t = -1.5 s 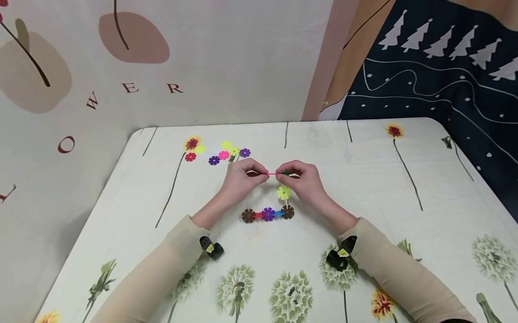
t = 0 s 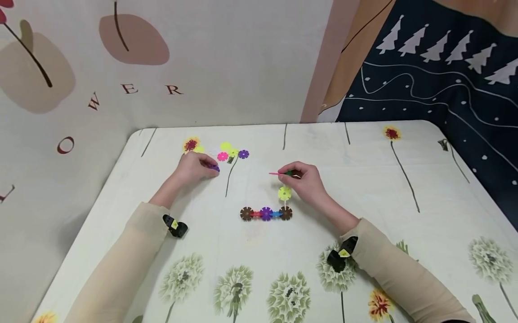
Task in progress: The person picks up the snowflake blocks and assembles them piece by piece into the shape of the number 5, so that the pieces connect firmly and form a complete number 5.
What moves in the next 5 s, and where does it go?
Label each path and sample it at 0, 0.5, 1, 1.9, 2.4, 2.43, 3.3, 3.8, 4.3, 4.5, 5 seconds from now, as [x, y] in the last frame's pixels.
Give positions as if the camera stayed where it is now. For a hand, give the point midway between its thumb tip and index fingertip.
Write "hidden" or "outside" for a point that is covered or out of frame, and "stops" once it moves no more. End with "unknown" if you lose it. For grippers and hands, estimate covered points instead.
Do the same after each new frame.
multicolored snowflake block assembly: [285, 194] [284, 194] [284, 195] [283, 196] [283, 196] [283, 196] [284, 190] [282, 177] [280, 177] [279, 178] [276, 180]
pink snowflake block: [275, 174] [272, 176] [272, 177] [272, 178] [274, 178] [274, 178] [272, 175] [266, 167] [264, 164] [265, 166] [267, 169]
purple snowflake block: [215, 168] [219, 175] [250, 179] [261, 180] [263, 179] [263, 179] [263, 177] [259, 173] [259, 171] [261, 174] [263, 178]
left hand: [210, 170] [212, 172] [241, 177] [253, 178] [256, 177] [256, 177] [253, 175] [248, 171] [247, 171] [249, 174] [247, 176]
right hand: [272, 175] [269, 178] [269, 178] [267, 179] [267, 179] [267, 179] [270, 172] [279, 162] [267, 172] [264, 174] [260, 176]

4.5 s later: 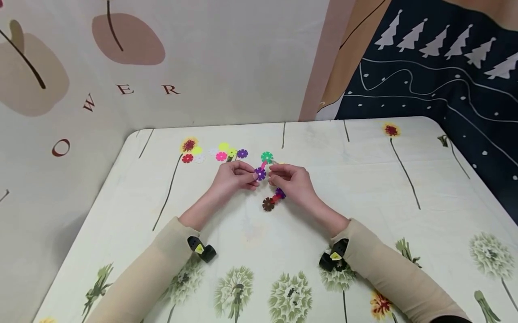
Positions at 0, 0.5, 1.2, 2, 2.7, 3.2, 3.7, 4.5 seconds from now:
pink snowflake block: [264, 165] [266, 168] [266, 172] [267, 177] [268, 173] [266, 170] stops
purple snowflake block: [260, 174] [262, 177] [265, 181] [268, 186] [269, 182] [265, 179] [263, 175] [261, 174]
red snowflake block: [188, 158] [188, 158] [188, 159] [188, 160] [222, 173] [251, 182] [254, 181] [253, 178]
left hand: [248, 174] [246, 176] [187, 154] [178, 160] [212, 174] [240, 184] [244, 183] [244, 182]
right hand: [263, 173] [259, 176] [262, 178] [264, 184] [265, 180] [262, 177] [260, 174] [257, 175]

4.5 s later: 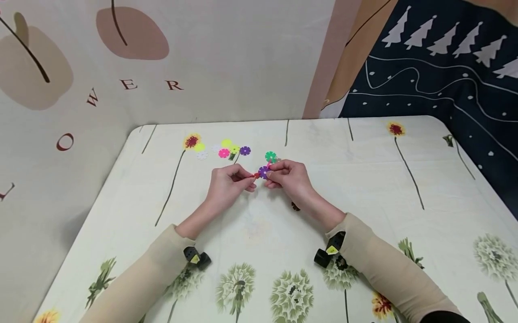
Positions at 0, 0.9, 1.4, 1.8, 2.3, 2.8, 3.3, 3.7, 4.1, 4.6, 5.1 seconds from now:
multicolored snowflake block assembly: [279, 168] [288, 159] [284, 156] stops
purple snowflake block: [264, 171] [268, 169] [271, 172] [274, 175] [274, 175] [275, 176] [275, 174] stops
red snowflake block: [257, 176] [263, 173] [268, 182] [273, 185] [274, 185] [275, 186] [275, 185] [271, 185] [270, 182] stops
pink snowflake block: [223, 153] [223, 153] [223, 153] [223, 153] [224, 152] [226, 154] [227, 162] [233, 171] [253, 181] [259, 184] [257, 188]
left hand: [247, 179] [253, 178] [261, 185] [239, 176] [217, 151] [219, 154] [221, 164] [225, 168] [243, 179] [251, 182] [249, 186]

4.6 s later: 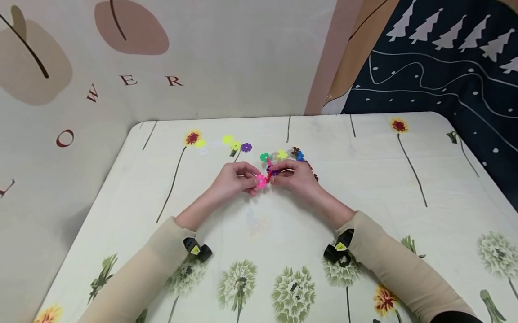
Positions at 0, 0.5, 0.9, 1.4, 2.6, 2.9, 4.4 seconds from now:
multicolored snowflake block assembly: [282, 155] [283, 155] [282, 155] [282, 156] [283, 156] [281, 151] [269, 154]
pink snowflake block: [261, 181] [259, 186] [262, 187] [261, 187] [261, 190] [265, 189] [272, 180]
left hand: [252, 179] [250, 184] [252, 183] [252, 184] [253, 186] [256, 187] [235, 169]

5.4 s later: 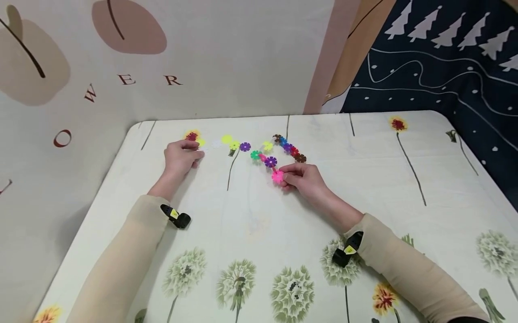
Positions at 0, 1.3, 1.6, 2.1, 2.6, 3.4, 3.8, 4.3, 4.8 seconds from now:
pink snowflake block: [278, 178] [273, 172] [269, 172] [269, 171] [268, 173] [271, 171] [273, 172] [275, 173] [280, 174]
white snowflake block: [201, 150] [246, 173] [259, 180] [260, 178] [260, 179] [265, 176] [268, 178] [270, 178] [277, 178]
left hand: [193, 149] [240, 173] [249, 180] [250, 178] [250, 181] [257, 179] [260, 182] [259, 183] [218, 153]
right hand: [275, 174] [270, 171] [266, 171] [266, 171] [264, 172] [268, 169] [269, 170] [264, 174] [269, 177]

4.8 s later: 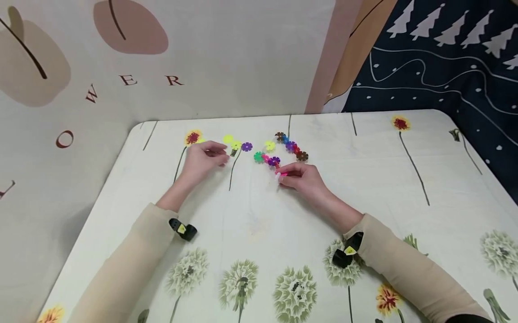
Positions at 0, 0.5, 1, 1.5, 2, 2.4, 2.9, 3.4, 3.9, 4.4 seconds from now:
neon yellow snowflake block: [201, 142] [201, 142] [203, 145] [219, 162] [259, 179] [266, 182] stops
left hand: [219, 153] [192, 140] [196, 145] [213, 160] [249, 177] [256, 181] stops

